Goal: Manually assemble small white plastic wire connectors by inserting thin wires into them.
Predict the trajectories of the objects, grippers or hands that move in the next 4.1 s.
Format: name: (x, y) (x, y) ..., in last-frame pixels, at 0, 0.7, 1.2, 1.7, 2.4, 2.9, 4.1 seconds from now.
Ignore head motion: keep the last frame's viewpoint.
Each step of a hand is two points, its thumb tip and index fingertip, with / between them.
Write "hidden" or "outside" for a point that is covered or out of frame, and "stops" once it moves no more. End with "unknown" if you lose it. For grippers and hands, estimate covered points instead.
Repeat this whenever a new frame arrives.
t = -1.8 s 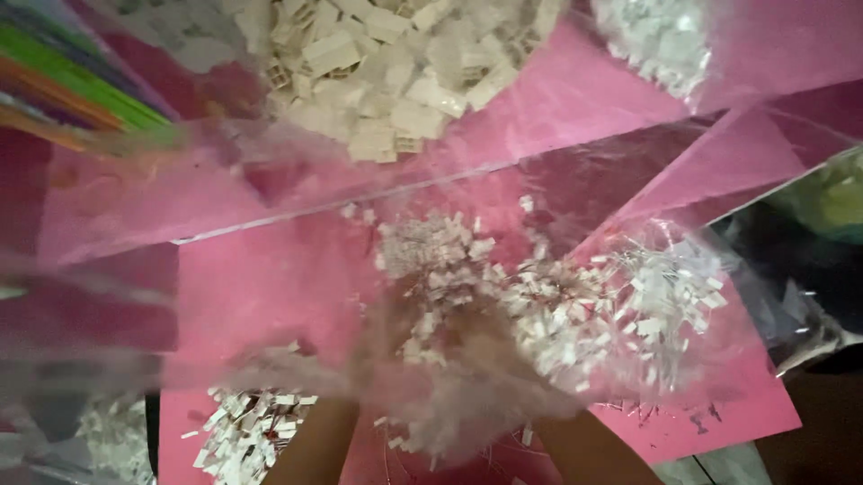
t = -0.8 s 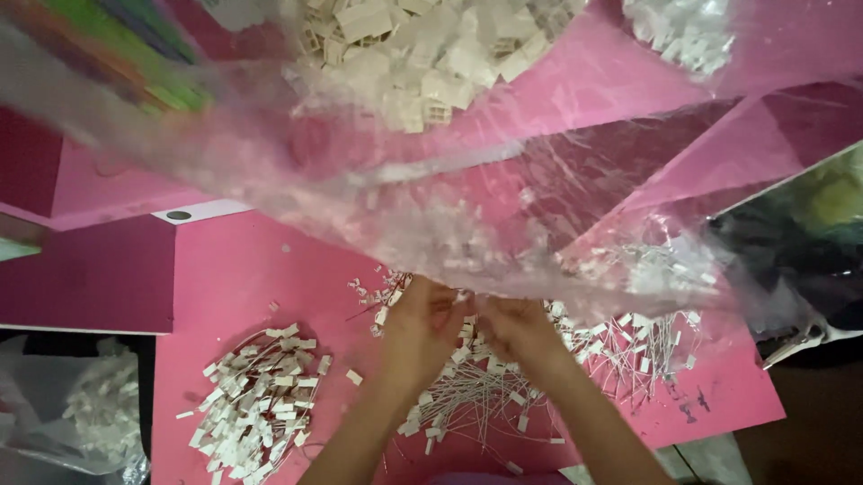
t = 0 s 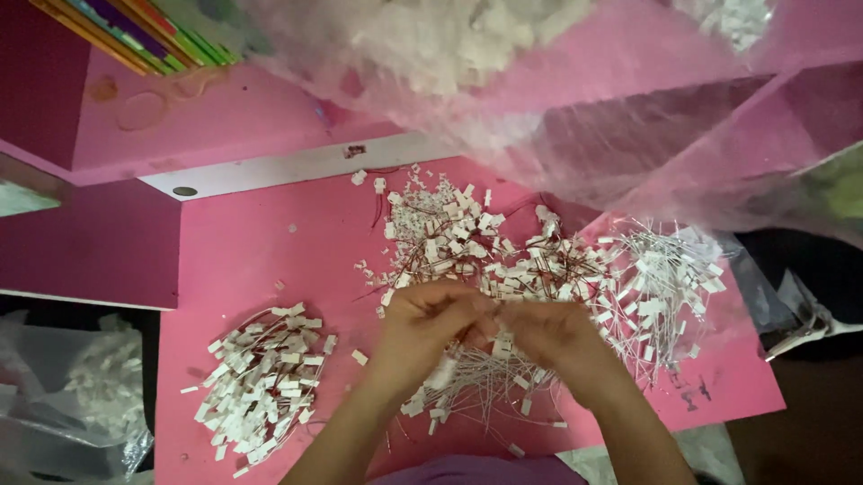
white connector with red wires: (440, 375) (442, 380) (443, 384) (449, 408) (450, 409) (449, 412) (468, 321)
left hand: (476, 298)/(488, 306) (478, 322)/(490, 330) (469, 343)/(473, 356) (474, 337)/(476, 351) (472, 333)/(473, 346) (472, 333)/(473, 344) (469, 331)/(476, 336)
right hand: (493, 335)/(478, 332) (506, 305)/(497, 306) (510, 329)/(490, 300) (521, 321)/(510, 290) (512, 318)/(502, 299) (512, 321)/(503, 306) (502, 320)/(486, 312)

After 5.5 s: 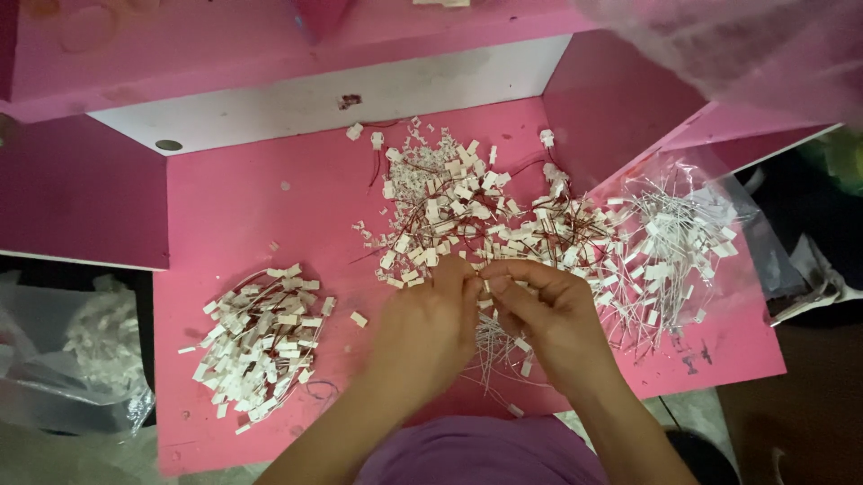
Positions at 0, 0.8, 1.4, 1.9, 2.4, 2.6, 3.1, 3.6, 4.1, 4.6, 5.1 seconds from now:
white plastic connector housing: (487, 286) (486, 283) (508, 287) (485, 294) (477, 297) (473, 298) (464, 300) (472, 296) stops
left hand: (477, 288)/(459, 284) (472, 300)/(473, 287) (365, 250)/(364, 253) (368, 252)/(367, 249) (371, 250)/(361, 244) (371, 246)/(364, 242) (447, 291)/(452, 287) (461, 295)/(466, 281) (470, 305)/(473, 281) (470, 302)/(472, 279) (466, 307)/(465, 283)
right hand: (501, 280)/(485, 275) (500, 282)/(485, 274) (514, 288)/(505, 288) (490, 278)/(479, 286) (480, 279)/(469, 290) (476, 283)/(463, 294) (469, 286)/(457, 293) (477, 285)/(467, 290) (494, 277)/(495, 287) stops

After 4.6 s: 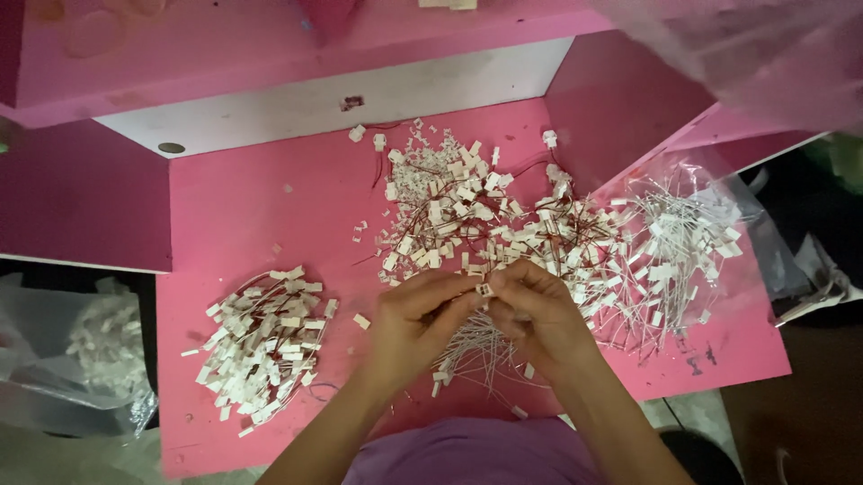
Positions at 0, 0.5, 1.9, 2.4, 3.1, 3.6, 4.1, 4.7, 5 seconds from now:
white connector with red wires: hidden hidden hidden hidden (528, 411) (476, 431) (475, 401) (511, 405) (517, 416)
white plastic connector housing: (484, 290) (481, 290) (478, 293) (498, 290) (510, 366) (480, 356) (492, 347) (494, 356) (494, 381)
white connector with white wires: hidden hidden hidden hidden hidden (443, 296) (469, 301) (465, 310) (453, 337)
left hand: (477, 300)/(478, 277) (473, 305)/(471, 282) (473, 308)/(472, 288) (493, 314)/(489, 274) (459, 364)/(454, 353) (445, 296)/(456, 280) (462, 306)/(462, 255) (465, 288)/(475, 281) (435, 235)/(447, 232)
right hand: (503, 276)/(504, 288) (499, 280)/(500, 290) (492, 279)/(497, 294) (499, 287)/(503, 297) (491, 345)/(483, 343) (462, 333)/(446, 322) (476, 314)/(463, 318) (473, 326)/(466, 339) (468, 353)/(459, 347)

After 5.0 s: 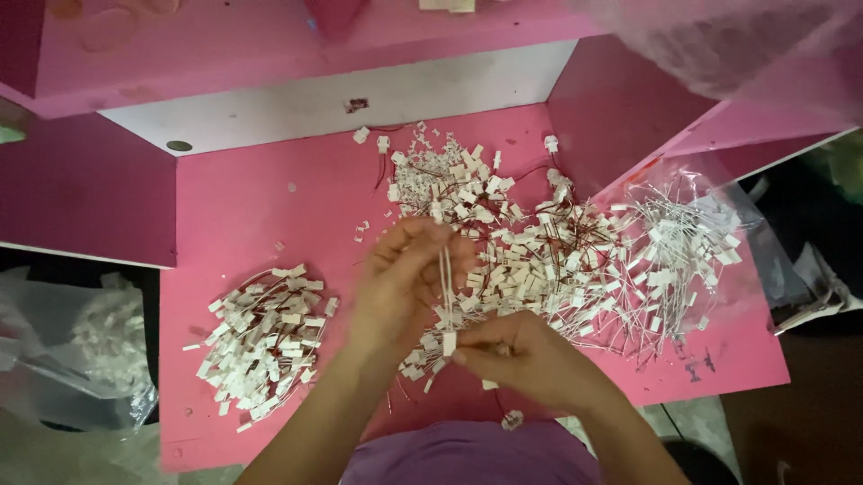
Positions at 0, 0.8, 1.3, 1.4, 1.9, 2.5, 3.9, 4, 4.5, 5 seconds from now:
white connector with red wires: (511, 418) (507, 359) hidden hidden hidden hidden hidden hidden (497, 364) (494, 372)
white plastic connector housing: (489, 383) (530, 315) (518, 299) (519, 298) hidden hidden (499, 294) stops
white connector with white wires: (449, 337) (443, 382) (431, 382) (432, 383) (432, 381) hidden (434, 379) (432, 381) hidden hidden
left hand: (433, 236)/(445, 233) (496, 298)/(501, 307) (488, 319)/(485, 330) (490, 322)/(485, 330) (491, 316)/(483, 327) (488, 312)/(485, 321) (475, 298)/(478, 303) (478, 306)/(480, 302) (482, 309)/(484, 293) (489, 309)/(483, 297)
right hand: (464, 354)/(455, 348) (520, 277)/(508, 273) (528, 266)/(510, 286) (529, 265)/(511, 285) (502, 283)/(503, 277) (501, 279)/(497, 278) (507, 287)/(487, 284) (511, 290)/(496, 289) (505, 278)/(495, 294) (500, 279)/(495, 309)

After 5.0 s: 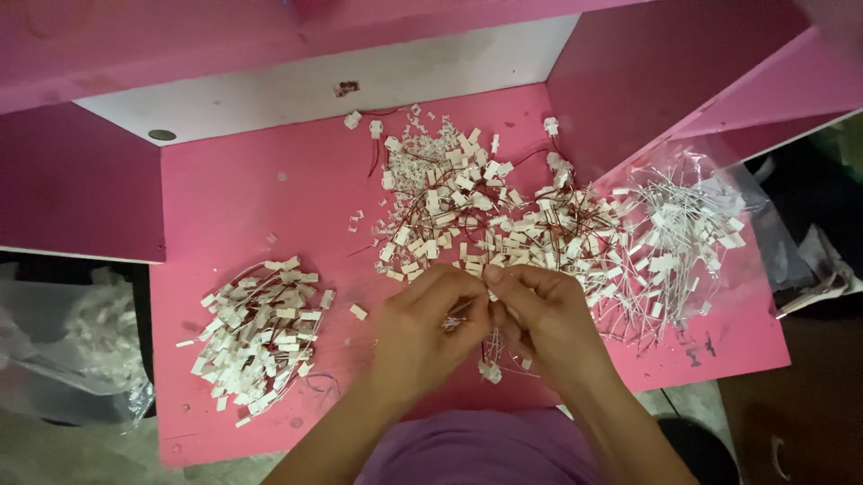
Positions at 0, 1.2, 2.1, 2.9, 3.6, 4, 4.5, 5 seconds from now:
white plastic connector housing: (492, 292) hidden (478, 288) (477, 286) (473, 292) hidden hidden hidden
left hand: (484, 305)/(478, 294) (447, 272)/(454, 265) (469, 299)/(475, 280) (474, 301)/(472, 281) (468, 305)/(466, 288) (281, 308)/(269, 300) (402, 258)/(397, 256) (412, 269)/(403, 278)
right hand: (495, 273)/(491, 303) (460, 279)/(453, 288) (488, 277)/(484, 281) (487, 271)/(484, 283) (479, 276)/(479, 289) (534, 252)/(512, 271) (503, 270)/(489, 278) (462, 279)/(461, 285)

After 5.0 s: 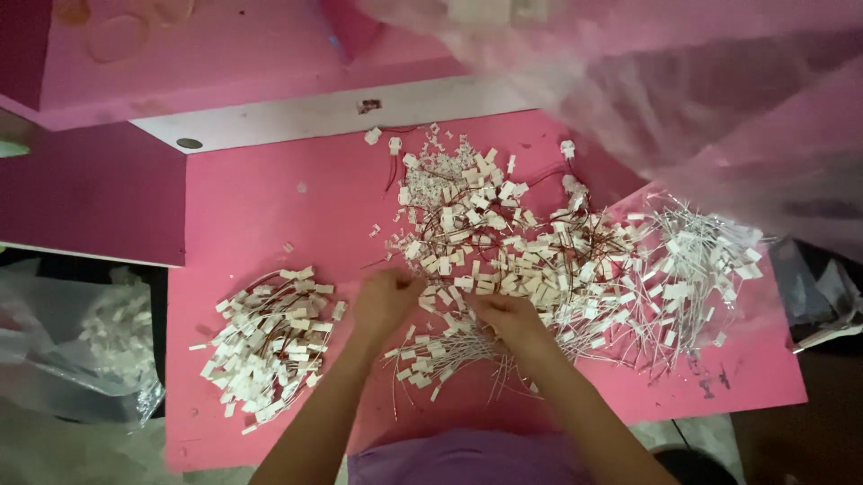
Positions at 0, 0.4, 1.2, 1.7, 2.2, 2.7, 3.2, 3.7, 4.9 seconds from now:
white connector with red wires: hidden hidden (442, 313) (455, 338) (445, 398) (437, 398) (429, 398) (445, 408) (453, 413)
white plastic connector housing: hidden hidden hidden hidden hidden (507, 292) (516, 312) (524, 299) (514, 311)
left hand: (422, 283)/(413, 291) (436, 271)/(433, 273) (444, 295)/(448, 299) (444, 276)/(461, 276) (490, 327)/(503, 336) (479, 326)/(491, 330) (482, 339)/(484, 355) (486, 330)/(491, 342) (495, 329)/(503, 337)
right hand: (472, 297)/(470, 302) (462, 296)/(467, 276) (448, 305)/(455, 302) (465, 328)/(466, 327) (517, 301)/(501, 303) (503, 303)/(505, 317) (527, 317)/(506, 285) (539, 305)/(524, 277) (526, 316)/(512, 295)

